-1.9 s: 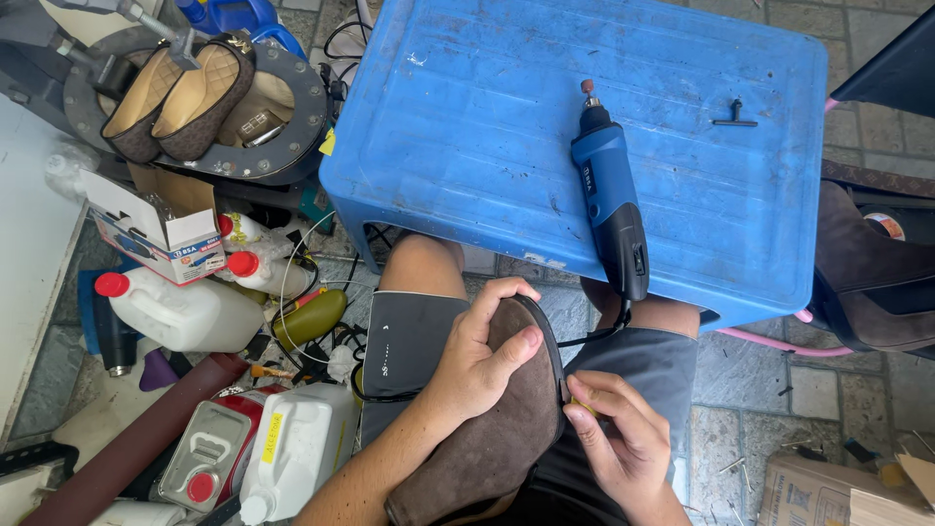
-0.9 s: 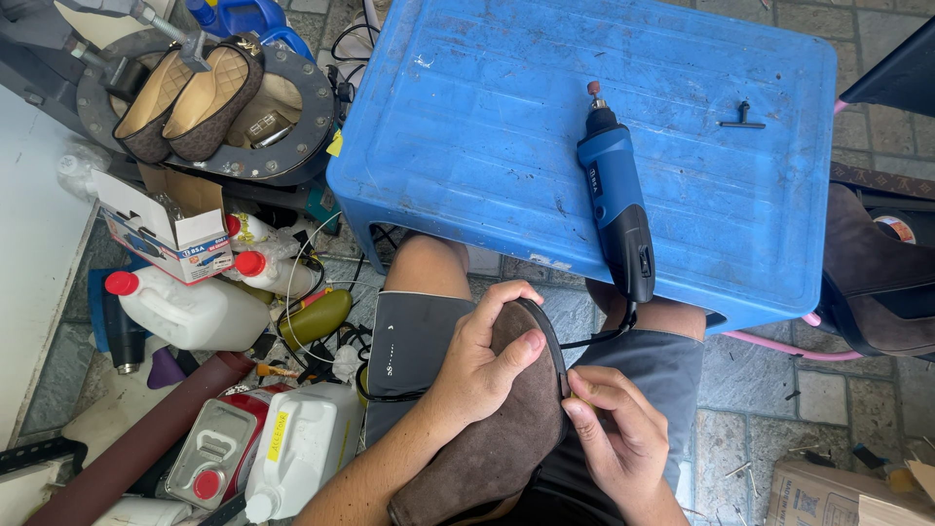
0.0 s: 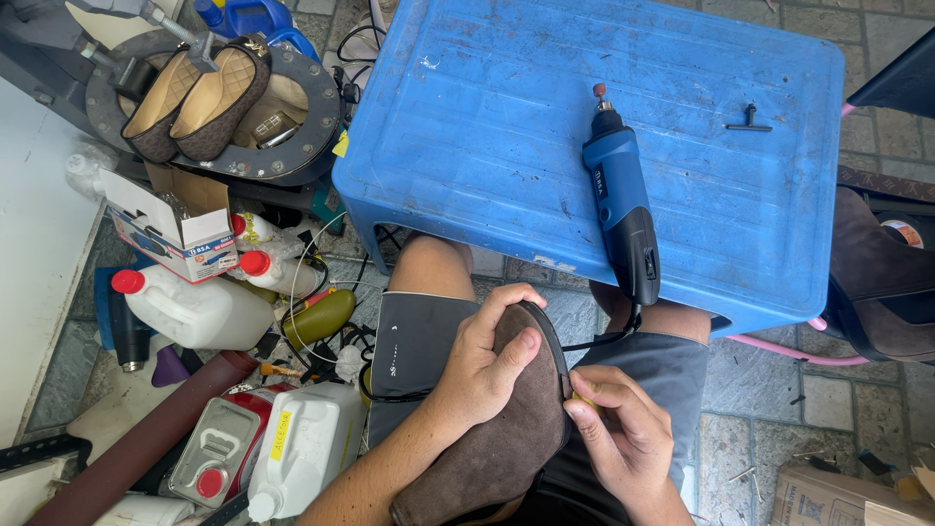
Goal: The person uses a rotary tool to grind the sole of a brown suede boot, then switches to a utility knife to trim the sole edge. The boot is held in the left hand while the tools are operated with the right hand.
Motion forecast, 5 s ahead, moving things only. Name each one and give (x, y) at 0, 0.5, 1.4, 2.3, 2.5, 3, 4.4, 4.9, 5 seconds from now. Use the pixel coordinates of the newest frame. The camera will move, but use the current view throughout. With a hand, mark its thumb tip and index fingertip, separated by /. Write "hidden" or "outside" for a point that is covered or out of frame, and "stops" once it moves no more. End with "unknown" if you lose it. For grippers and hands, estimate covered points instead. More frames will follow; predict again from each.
brown suede ankle boot: (498, 435) (498, 435) (512, 434) (414, 370) (431, 373) (435, 392) (403, 380) (394, 394) (381, 391)
blue and black rotary tool: (621, 202) (621, 202) (621, 202) (617, 211) (611, 210) (569, 212) (667, 280) (558, 378) (578, 387)
yellow utility knife: (583, 399) (583, 399) (597, 378) (737, 208) stops
left hand: (538, 332)/(542, 302) (537, 332)/(541, 302) (530, 331)/(550, 299) (481, 237)/(473, 227) (538, 288)/(485, 247) (547, 305)/(522, 282) (512, 263)/(510, 257) (503, 261)/(506, 278) (495, 251)/(496, 269)
right hand: (567, 404)/(574, 384) (568, 404)/(573, 384) (592, 384)/(594, 366) (588, 194)/(646, 140) (584, 181)/(620, 158) (551, 173)/(554, 151) (642, 286)/(653, 220) (547, 404)/(541, 348) (584, 425)/(566, 365)

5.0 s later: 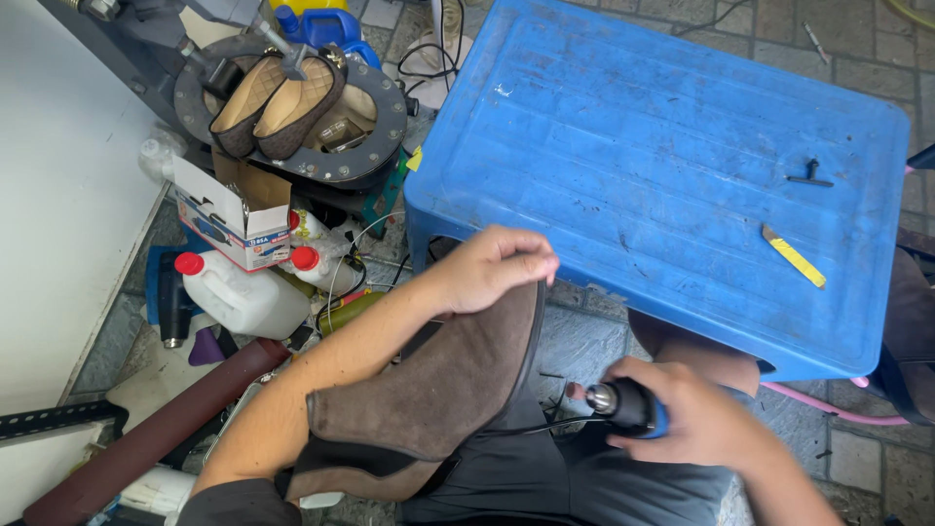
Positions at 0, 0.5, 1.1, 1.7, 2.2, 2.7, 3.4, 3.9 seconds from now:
brown suede ankle boot: (427, 390) (448, 391) stops
blue and black rotary tool: (630, 406) (620, 355) (597, 349) (595, 358) (596, 353) (597, 351) (597, 349) (586, 370)
left hand: (550, 267)/(546, 284) (565, 278)/(559, 300) stops
right hand: (617, 445)/(603, 384) (591, 385)/(602, 334) (572, 379)/(581, 331) (574, 390)/(575, 341) (575, 388)/(575, 341) (576, 388)/(575, 341) (575, 387)/(575, 339) (566, 402)/(567, 353)

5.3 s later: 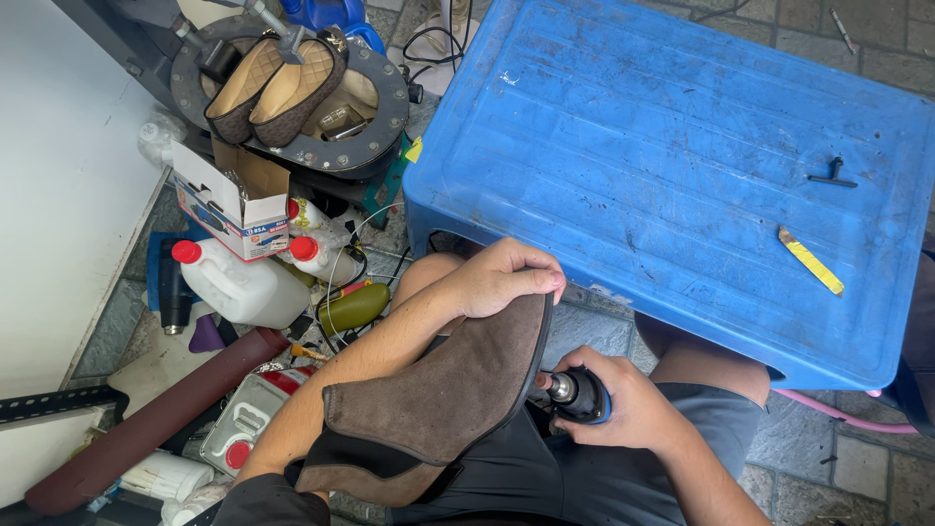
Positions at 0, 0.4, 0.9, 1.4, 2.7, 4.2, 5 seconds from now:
brown suede ankle boot: (435, 397) (434, 398) (434, 398) (432, 395) (422, 378) (432, 337) (430, 339)
blue and black rotary tool: (581, 394) (590, 378) (585, 384) (581, 391) (574, 387) (566, 347) (566, 349)
left hand: (560, 280)/(556, 302) (558, 280)/(557, 300) (559, 280)/(555, 300) (554, 277)/(553, 298) (532, 253)/(533, 275) (525, 197)/(532, 208) (524, 196)/(532, 210)
right hand: (561, 425)/(563, 374) (567, 409)/(571, 360) (561, 415)/(566, 364) (559, 425)/(561, 373) (547, 416)/(553, 367) (547, 373)/(553, 322) (545, 381)/(550, 332)

